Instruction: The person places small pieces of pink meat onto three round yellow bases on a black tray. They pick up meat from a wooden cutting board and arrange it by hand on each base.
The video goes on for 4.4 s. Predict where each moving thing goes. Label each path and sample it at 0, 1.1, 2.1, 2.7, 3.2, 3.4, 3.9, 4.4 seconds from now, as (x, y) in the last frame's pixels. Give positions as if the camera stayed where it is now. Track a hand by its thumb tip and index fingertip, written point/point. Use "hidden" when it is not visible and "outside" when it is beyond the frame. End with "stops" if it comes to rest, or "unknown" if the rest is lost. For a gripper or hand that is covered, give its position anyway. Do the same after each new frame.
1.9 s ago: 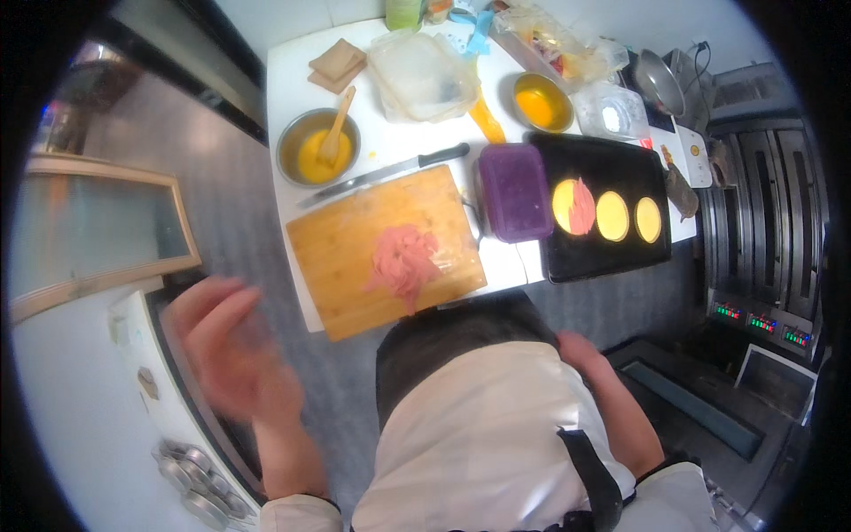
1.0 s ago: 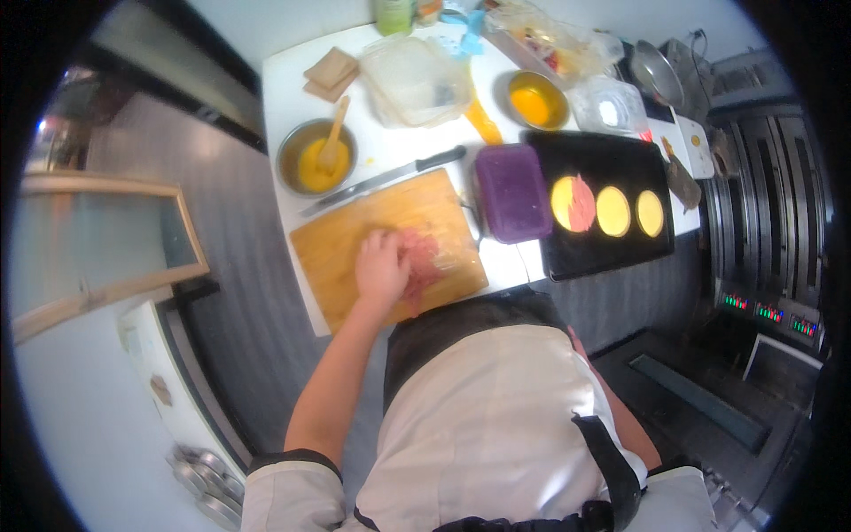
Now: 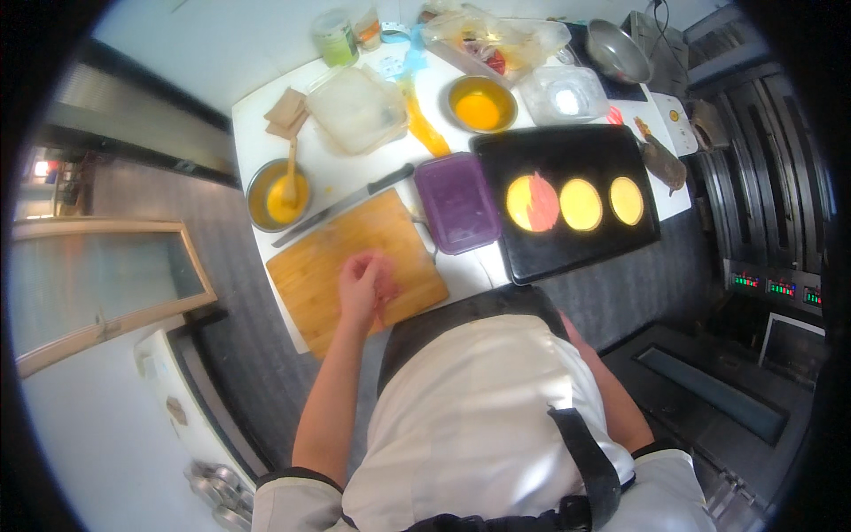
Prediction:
small bunch of pink meat strips: (368, 267) (521, 274) (528, 316) (528, 319) (530, 312) (529, 295) (531, 294) hidden
pink meat strip: hidden (543, 240) (523, 203) (521, 199) hidden hidden hidden hidden
left hand: (377, 259)/(377, 256) (530, 270)/(529, 267) (537, 309)/(531, 305) (536, 311)/(531, 306) (537, 305)/(535, 303) (532, 293)/(531, 292) (538, 289)/(533, 284) (528, 313)/(520, 309)
right hand: (548, 320)/(546, 314) (552, 232)/(549, 227) (531, 203)/(524, 200) (528, 193)/(518, 187) (531, 225)/(533, 215) (544, 285)/(538, 283) (539, 228)/(532, 221) (525, 180)/(519, 173)

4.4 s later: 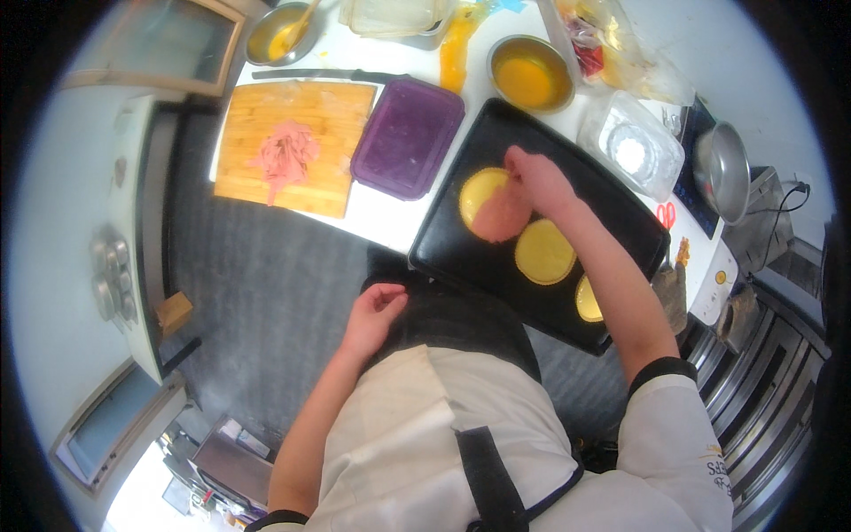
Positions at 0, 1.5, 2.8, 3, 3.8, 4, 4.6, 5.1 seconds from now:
handful of pink meat strips: hidden (283, 162) (261, 183) (263, 211) (372, 262) (380, 276) (366, 292) (385, 277)
left hand: (403, 299)/(402, 289) (287, 164)/(279, 148) (264, 151)/(278, 156) (274, 174)/(282, 189) (379, 250)/(382, 255) (391, 267)/(392, 273) (374, 275)/(374, 289) (392, 267)/(389, 278)
right hand: (515, 180)/(514, 168) (462, 305)/(471, 301) (276, 186)/(291, 168) (270, 188)/(279, 178) (506, 223)/(508, 222) (494, 204)/(494, 203) (507, 175)/(514, 171) (422, 267)/(413, 264)

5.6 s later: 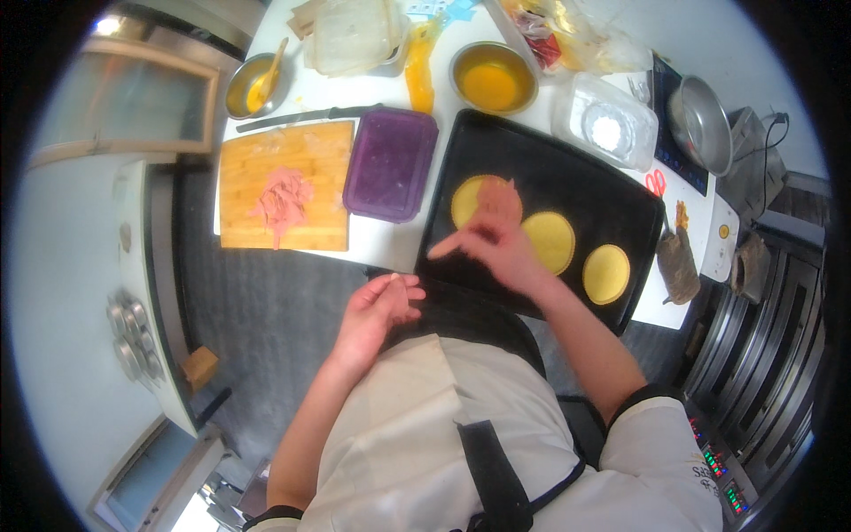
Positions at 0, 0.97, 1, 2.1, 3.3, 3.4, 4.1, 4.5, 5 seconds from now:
handful of pink meat strips: (396, 295) (391, 298) (392, 298) (395, 310) (399, 306) (400, 306) (401, 302) (409, 302) (413, 301)
pink meat strip: (443, 247) (481, 196) (481, 197) (476, 192) hidden hidden hidden hidden hidden
pink meat strip: hidden hidden hidden hidden hidden hidden (418, 288) (420, 286) (459, 230)
left hand: (401, 282)/(413, 281) (397, 287)/(400, 297) (398, 287)/(400, 296) (407, 302)/(412, 299) (400, 299)/(403, 291) (402, 298)/(405, 294) (408, 296)/(413, 296) (410, 294)/(415, 302) (412, 302)/(418, 298)
right hand: (462, 242)/(461, 241) (486, 196)/(486, 191) (486, 196)/(486, 191) (480, 189)/(478, 187) (410, 300)/(411, 293) (412, 290)/(415, 284) (425, 285)/(427, 283) (424, 281)/(425, 282) (471, 227)/(472, 226)

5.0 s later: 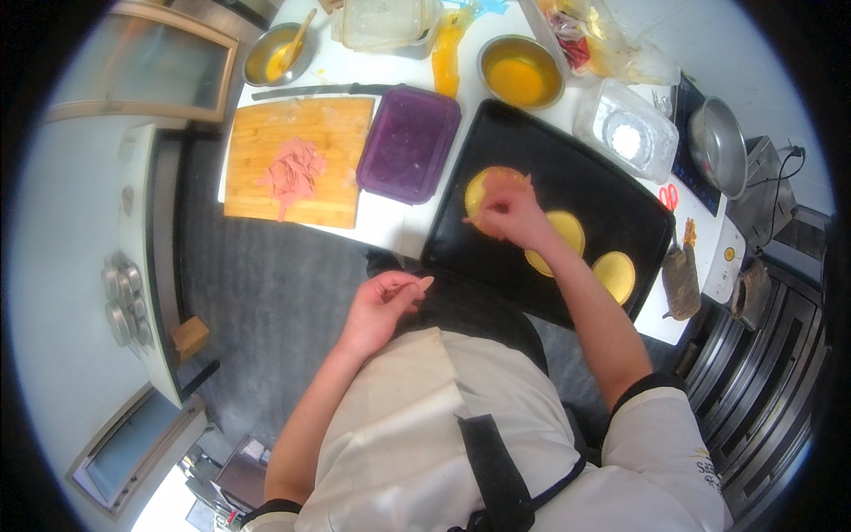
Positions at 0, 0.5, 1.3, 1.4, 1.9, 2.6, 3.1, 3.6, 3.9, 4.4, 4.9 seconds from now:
handful of pink meat strips: (418, 286) (412, 288) (400, 283) (397, 286) (393, 287) (406, 286) (402, 279) (393, 288) (390, 285) (395, 284) (405, 283)
pink meat strip: (471, 219) (482, 197) hidden hidden hidden hidden hidden hidden hidden hidden hidden
pink meat strip: hidden hidden (420, 273) (428, 257) (483, 184) (492, 176) hidden hidden hidden hidden hidden
left hand: (417, 287)/(423, 284) (412, 289)/(418, 285) (408, 279)/(413, 273) (406, 281)/(410, 273) (401, 287)/(402, 266) (402, 280)/(401, 289) (399, 273)/(408, 273) (401, 288)/(401, 271) (398, 286)/(401, 277) (405, 285)/(402, 289) (408, 282)/(412, 290)
right hand: (483, 218)/(483, 217) (490, 187)/(493, 186) (426, 263)/(424, 267) (442, 243)/(440, 250) (484, 178)/(484, 177) (495, 169)/(505, 170) (413, 272)/(410, 275) (480, 208)/(483, 209) (477, 192)/(480, 190) (476, 192)/(487, 192) (418, 289)/(423, 289)

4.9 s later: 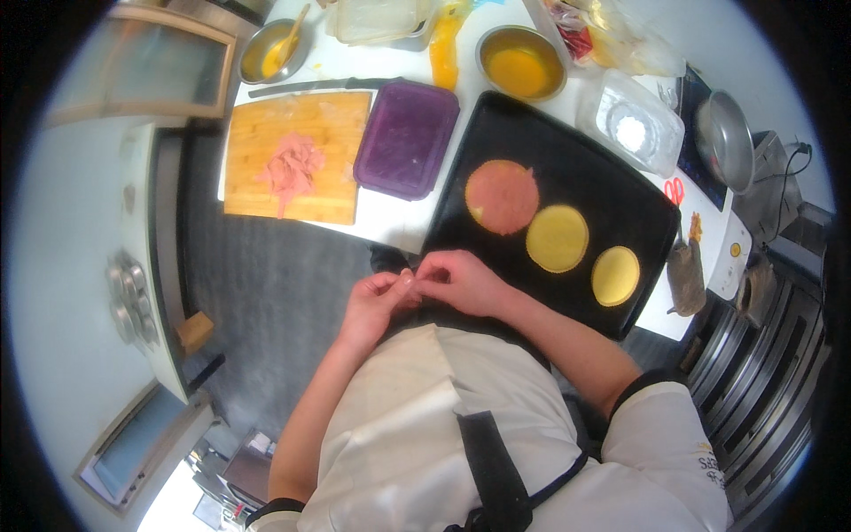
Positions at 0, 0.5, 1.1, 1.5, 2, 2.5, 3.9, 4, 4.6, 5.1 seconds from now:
few pink meat strips: hidden hidden hidden hidden hidden hidden hidden hidden (283, 199) (261, 194)
left hand: (407, 278)/(412, 286) (407, 276)/(412, 281) (410, 282)/(414, 283) (410, 283)/(413, 282) (419, 286)/(422, 282) (372, 258)/(410, 260) (311, 223)/(322, 227) (294, 208)/(302, 208) (285, 195)/(283, 189) (264, 199)/(265, 200)
right hand: (417, 286)/(423, 286) (520, 196)/(520, 194) (483, 210)/(489, 213) (482, 209)/(492, 209) (422, 278)/(425, 278) (413, 292)/(415, 293) (313, 213)/(321, 200) (305, 212)/(314, 202) (299, 209)/(310, 203) (255, 195)/(262, 189)

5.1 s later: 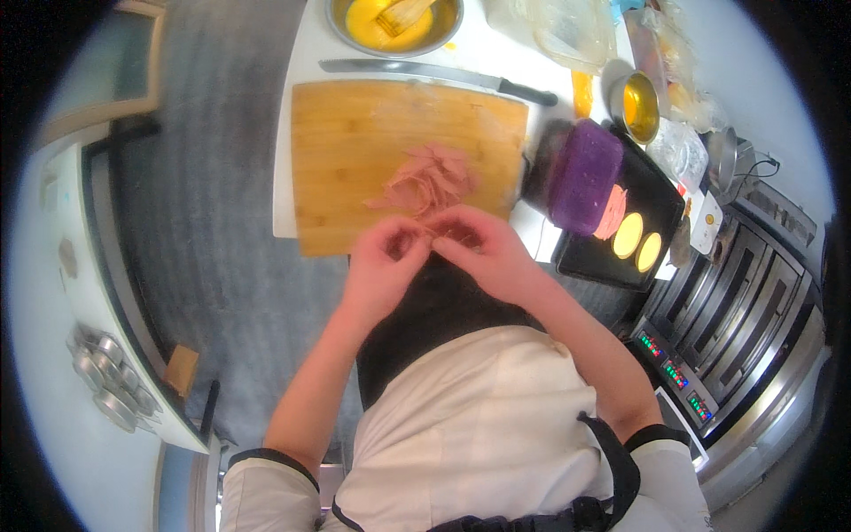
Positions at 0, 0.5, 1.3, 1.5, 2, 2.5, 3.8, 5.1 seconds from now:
few pink meat strips: (427, 235) (494, 264) (575, 281) (583, 272) (564, 270) (554, 282) (586, 280) (620, 224)
left hand: (428, 240)/(423, 239) (498, 264)/(495, 264) (578, 278)/(572, 279) (586, 270)/(580, 270) (570, 266)/(570, 255) (559, 276)/(558, 270) (581, 261)/(579, 266) (562, 273)/(560, 264)
right hand: (439, 243)/(434, 230) (553, 263)/(551, 257) (596, 218)/(596, 214) (594, 257)/(587, 253) (602, 243)/(594, 244) (599, 231)/(596, 224) (599, 281)/(593, 274) (615, 223)/(616, 221)

